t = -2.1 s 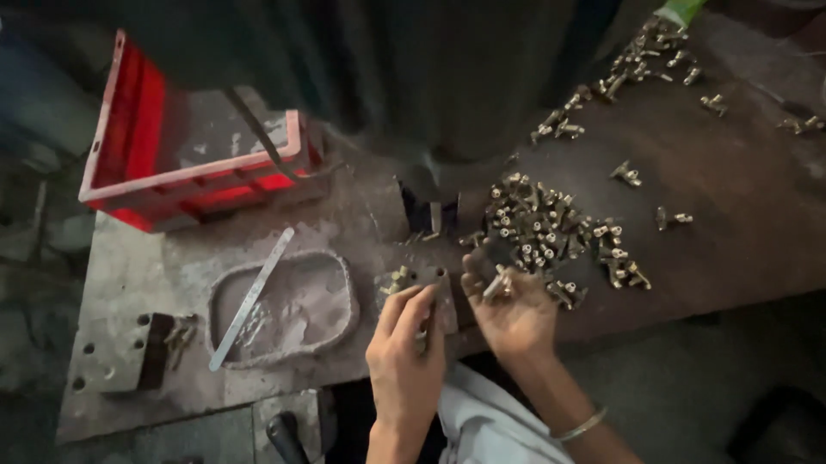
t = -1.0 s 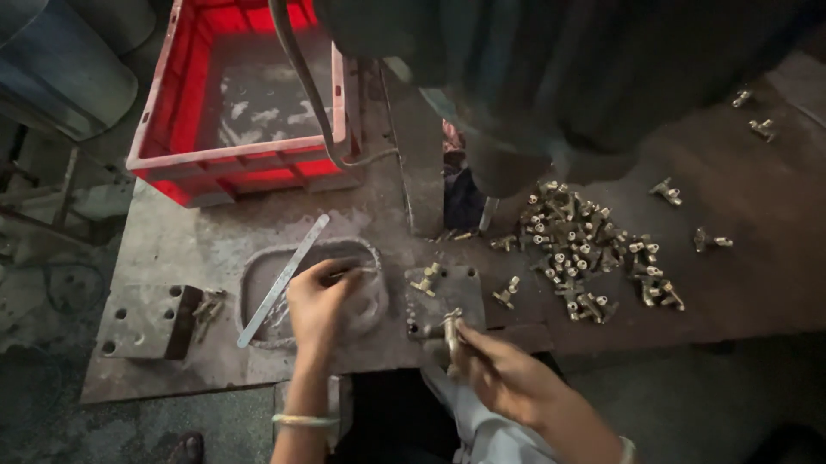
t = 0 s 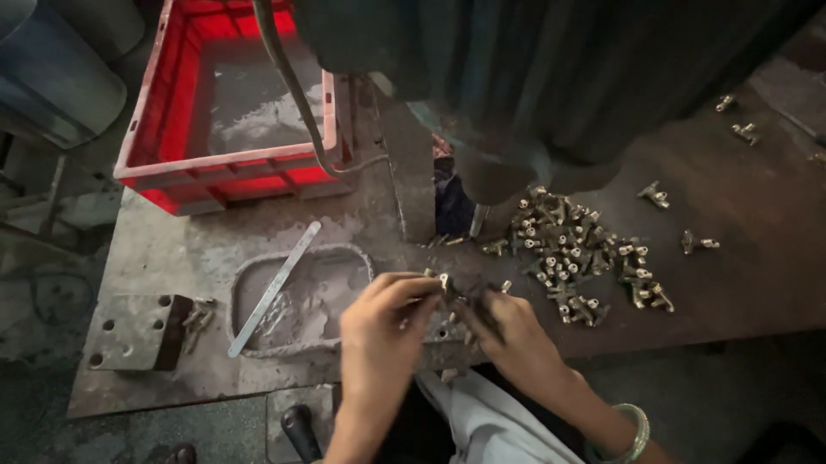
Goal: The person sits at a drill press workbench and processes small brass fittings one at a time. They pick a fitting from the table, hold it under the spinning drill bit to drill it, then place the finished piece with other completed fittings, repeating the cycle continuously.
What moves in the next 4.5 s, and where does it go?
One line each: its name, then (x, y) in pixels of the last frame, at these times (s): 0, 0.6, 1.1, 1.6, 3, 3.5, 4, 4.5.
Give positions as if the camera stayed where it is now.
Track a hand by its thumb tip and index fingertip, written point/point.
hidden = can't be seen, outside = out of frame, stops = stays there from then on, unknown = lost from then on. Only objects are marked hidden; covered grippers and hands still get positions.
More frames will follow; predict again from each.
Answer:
brass T-shaped fitting: (449, 287) (467, 241) (482, 224) (473, 234) (466, 232) (473, 224) (476, 227) (476, 231)
brass T-shaped fitting: (503, 290) (503, 290) (503, 290) (506, 280) (446, 302) stops
small brass pin: hidden hidden hidden hidden hidden hidden (354, 277) (423, 322)
left hand: (435, 298)/(434, 281) (448, 273)/(425, 230) (442, 273)/(427, 238) (501, 295)/(503, 283) (532, 307)/(522, 292) (348, 292)/(352, 275) (354, 277)/(351, 266) (417, 341)/(412, 329)
right hand: (463, 312)/(460, 298) (475, 262)/(466, 242) (489, 244)/(478, 225) (485, 246)/(465, 240) (479, 243)/(461, 235) (484, 243)/(472, 243) (483, 245)/(467, 230) (484, 244)/(472, 238)

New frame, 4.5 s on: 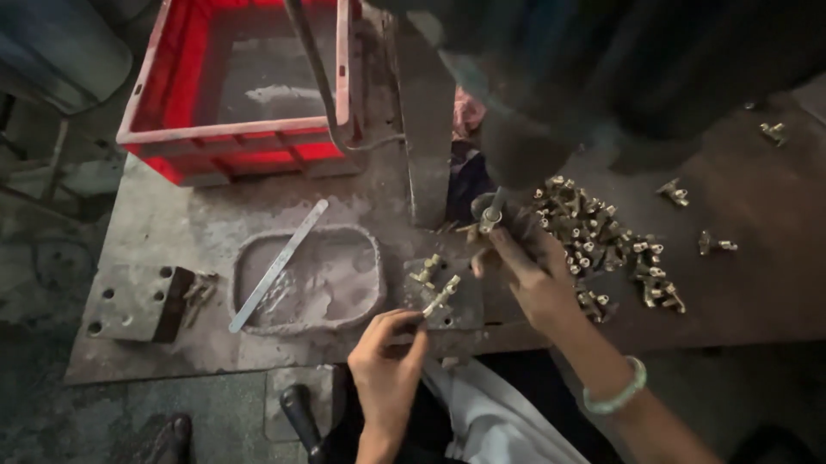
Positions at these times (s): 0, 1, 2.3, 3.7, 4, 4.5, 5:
left hand: (422, 328)/(417, 315) (442, 275)/(427, 243) (427, 302)/(430, 262) (432, 297)/(435, 261) (433, 309)/(434, 260) stops
right hand: (497, 232)/(485, 225) (500, 230)/(490, 216) (449, 202)/(445, 206) (451, 211)/(442, 220) (452, 201)/(454, 191) (458, 200)/(457, 193) (457, 201)/(460, 199)

